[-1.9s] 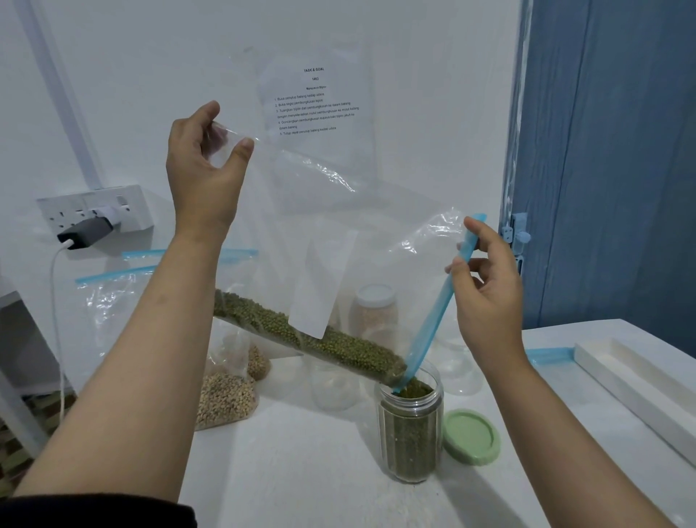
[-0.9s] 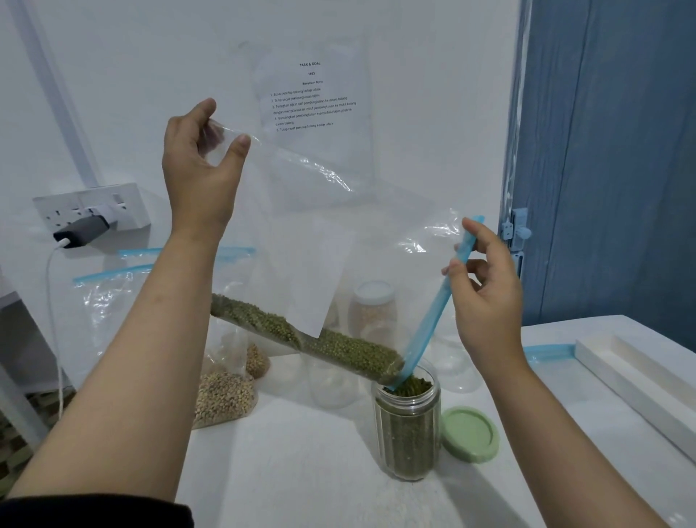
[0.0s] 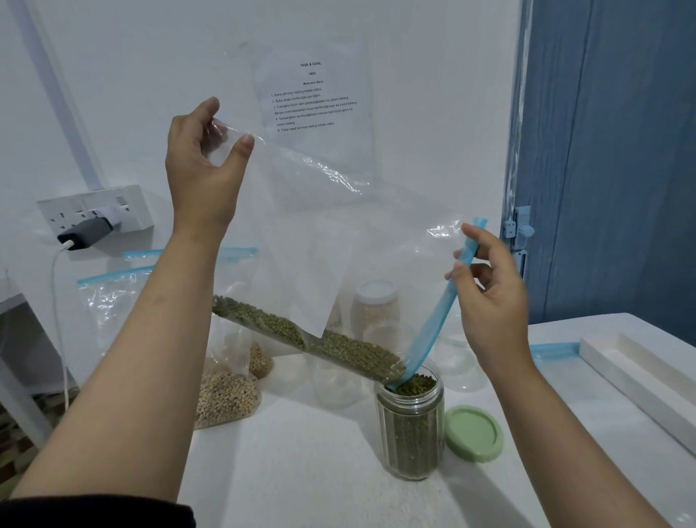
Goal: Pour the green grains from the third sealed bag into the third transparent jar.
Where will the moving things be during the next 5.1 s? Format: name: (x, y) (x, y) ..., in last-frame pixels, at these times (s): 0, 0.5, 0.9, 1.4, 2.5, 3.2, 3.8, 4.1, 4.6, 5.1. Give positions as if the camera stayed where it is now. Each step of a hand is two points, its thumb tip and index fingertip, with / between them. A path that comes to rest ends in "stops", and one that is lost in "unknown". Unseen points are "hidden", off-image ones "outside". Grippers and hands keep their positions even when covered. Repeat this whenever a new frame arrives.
left hand: (245, 136)/(216, 105) (248, 132)/(218, 100) (244, 130)/(213, 97) (240, 128)/(208, 95) (236, 123)/(204, 89) (235, 118)/(202, 83) (232, 116)/(200, 82) (228, 121)/(196, 88) (230, 124)/(198, 91) (226, 128)/(195, 95)
right hand: (460, 261)/(464, 227) (458, 259)/(462, 227) (459, 255)/(464, 224) (460, 255)/(464, 220) (459, 253)/(463, 217) (462, 248)/(464, 213) (460, 245)/(462, 209) (457, 247)/(458, 212) stops

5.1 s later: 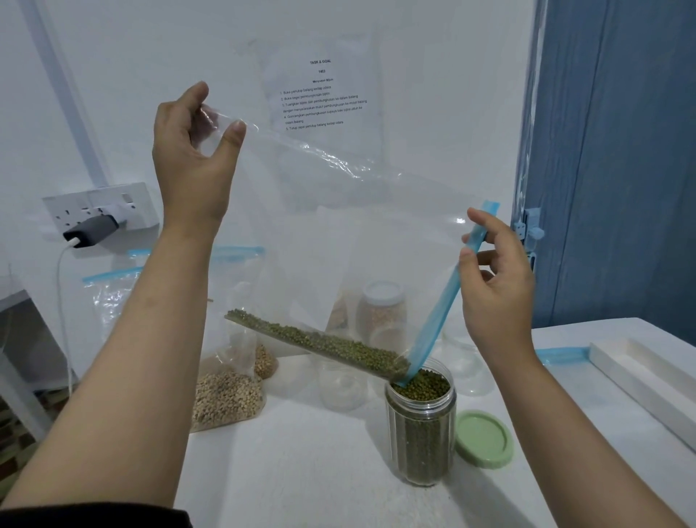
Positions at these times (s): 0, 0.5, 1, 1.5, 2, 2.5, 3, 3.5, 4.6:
zip bag of green grains: (329, 259) (301, 269) (267, 279) (259, 289) (259, 348) (249, 375) (266, 366) (266, 350) (241, 363)
left hand: (238, 124)/(206, 90) (191, 158)/(159, 133) (168, 189)/(146, 170) (171, 217)/(149, 197) (168, 321)/(147, 324) (230, 316)/(226, 296) (256, 272)/(257, 262) (232, 252)/(234, 243) (173, 269)/(174, 262)
right hand: (468, 246)/(470, 211) (435, 263)/(441, 220) (416, 256)/(416, 214) (413, 258)/(412, 217) (360, 277)/(352, 235) (338, 291)/(327, 255) (356, 310)/(351, 279) (379, 309)/(376, 280) (383, 312)/(389, 278)

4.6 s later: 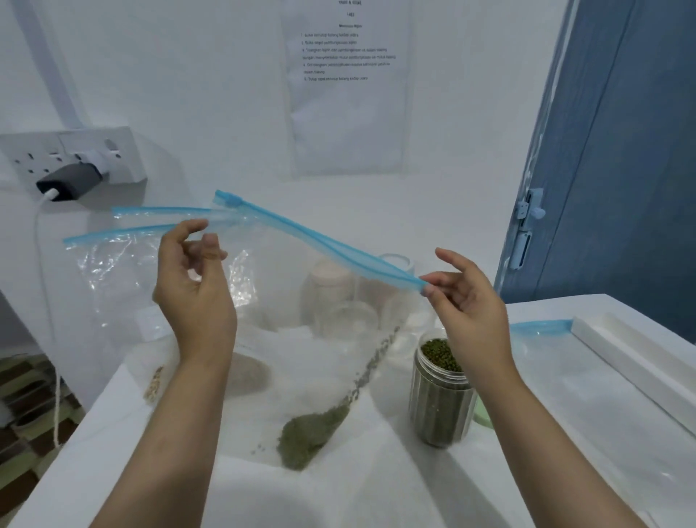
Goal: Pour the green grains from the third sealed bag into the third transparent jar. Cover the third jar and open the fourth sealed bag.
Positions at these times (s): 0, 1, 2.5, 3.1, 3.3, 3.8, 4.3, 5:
zip bag of green grains: (294, 337) (202, 355) (268, 365) stops
green jar lid: (482, 412) hidden (487, 399) (484, 344) (469, 346) (459, 350) stops
left hand: (208, 233)/(207, 225) (97, 301)/(91, 291) (440, 397)/(427, 368) (442, 341)/(426, 322) (436, 348)/(430, 330) (446, 354)/(431, 335) (438, 356)/(412, 329) (446, 359)/(418, 334)
right hand: (428, 286)/(438, 252) (274, 250)/(267, 231) (471, 417)/(477, 382) (469, 369)/(470, 317) (464, 346)/(458, 311) (473, 326)/(454, 327) (473, 326)/(458, 332) (469, 330)/(449, 331)

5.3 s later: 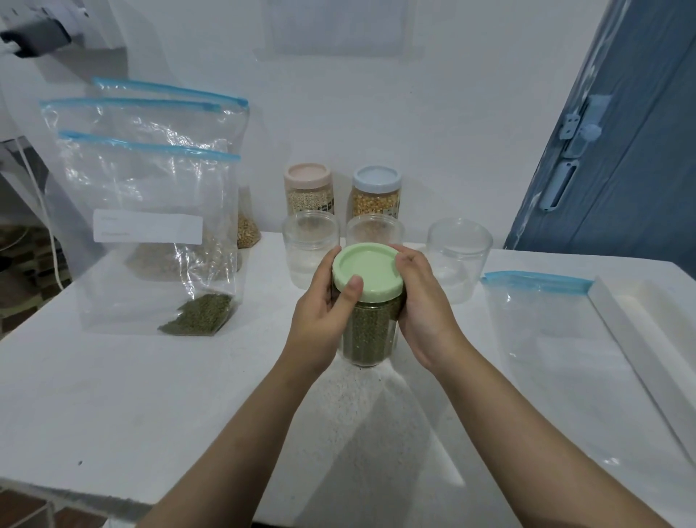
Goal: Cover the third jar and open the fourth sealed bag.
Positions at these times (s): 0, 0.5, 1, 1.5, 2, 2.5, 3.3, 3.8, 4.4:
ribbed transparent jar: (370, 324) (379, 325) (478, 161) (462, 182) (452, 217) (451, 223) stops
green jar lid: (369, 271) (380, 273) (493, 75) (469, 125) (453, 183) stops
clear plastic jar: (457, 261) (457, 261) (457, 261) (457, 261) (457, 261) (458, 267) (394, 349) (362, 369) (367, 364)
clear plastic lid: (460, 235) (460, 235) (460, 235) (460, 235) (460, 235) (467, 239) (396, 327) (363, 343) (368, 337)
left hand: (358, 279)/(347, 245) (347, 262)/(363, 246) (449, 63)/(472, 45) (446, 119)/(453, 111) (434, 177)/(439, 171) (452, 202)/(437, 183) (357, 302)/(374, 290) (317, 308)/(349, 318) (338, 320)/(350, 305)
right hand: (397, 253)/(381, 246) (404, 265)/(398, 244) (537, 63)/(520, 44) (490, 116)/(479, 110) (472, 180)/(462, 169) (491, 208)/(483, 208) (412, 316)/(416, 303) (393, 326)/(372, 314) (400, 335)/(397, 301)

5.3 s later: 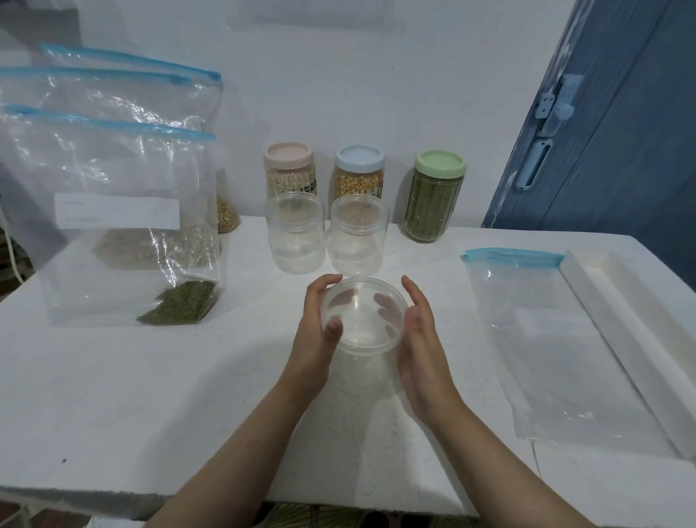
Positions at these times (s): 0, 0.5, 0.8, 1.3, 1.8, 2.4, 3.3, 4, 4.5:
zip bag of green grains: (122, 221) (122, 221) (122, 221) (122, 221) (122, 221) (122, 221) (122, 221) (124, 222) (166, 201)
clear plastic jar: (362, 339) (360, 340) (360, 340) (360, 340) (365, 340) (374, 307) (367, 305) stops
clear plastic lid: (364, 312) (362, 312) (361, 312) (362, 314) (374, 306) (432, 305) stops
left hand: (349, 313)/(345, 281) (359, 357)/(336, 277) (352, 358)/(331, 282) (353, 353)/(333, 283) (359, 349)/(343, 277) (374, 305)/(343, 256) (123, 194)/(110, 160) (48, 216)/(11, 183) (73, 162)/(48, 112)
right hand: (402, 302)/(393, 279) (406, 308)/(397, 286) (402, 308)/(400, 277) (391, 317)/(394, 273) (389, 330)/(390, 266) (421, 318)/(456, 294) (256, 191)/(241, 186) (158, 196)/(204, 163) (207, 143)/(239, 101)

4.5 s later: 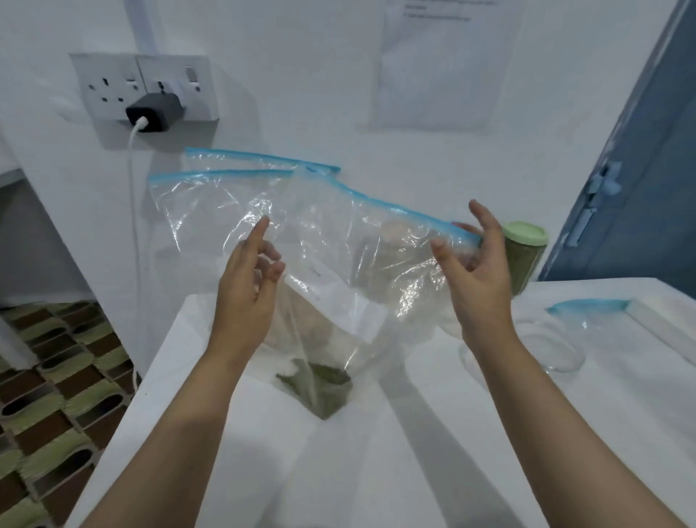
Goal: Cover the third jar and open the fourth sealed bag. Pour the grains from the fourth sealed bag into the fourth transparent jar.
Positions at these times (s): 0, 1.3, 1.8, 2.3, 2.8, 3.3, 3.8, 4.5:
zip bag of green grains: (348, 288) (323, 298) (337, 302) (385, 273) (447, 243) (481, 231) (491, 230) (521, 229)
left hand: (277, 261)/(266, 218) (229, 314)/(197, 283) (233, 308)/(202, 286) (273, 259)/(251, 229) (344, 190)/(311, 161) (421, 130)/(382, 85) (419, 124)/(415, 58) (510, 105)/(499, 33)
right hand: (437, 240)/(469, 205) (389, 247)/(386, 209) (408, 267)/(414, 225) (487, 240)/(501, 193) (565, 220)/(584, 179) (595, 228)/(636, 178) (608, 251)/(663, 193) (607, 273)/(675, 212)

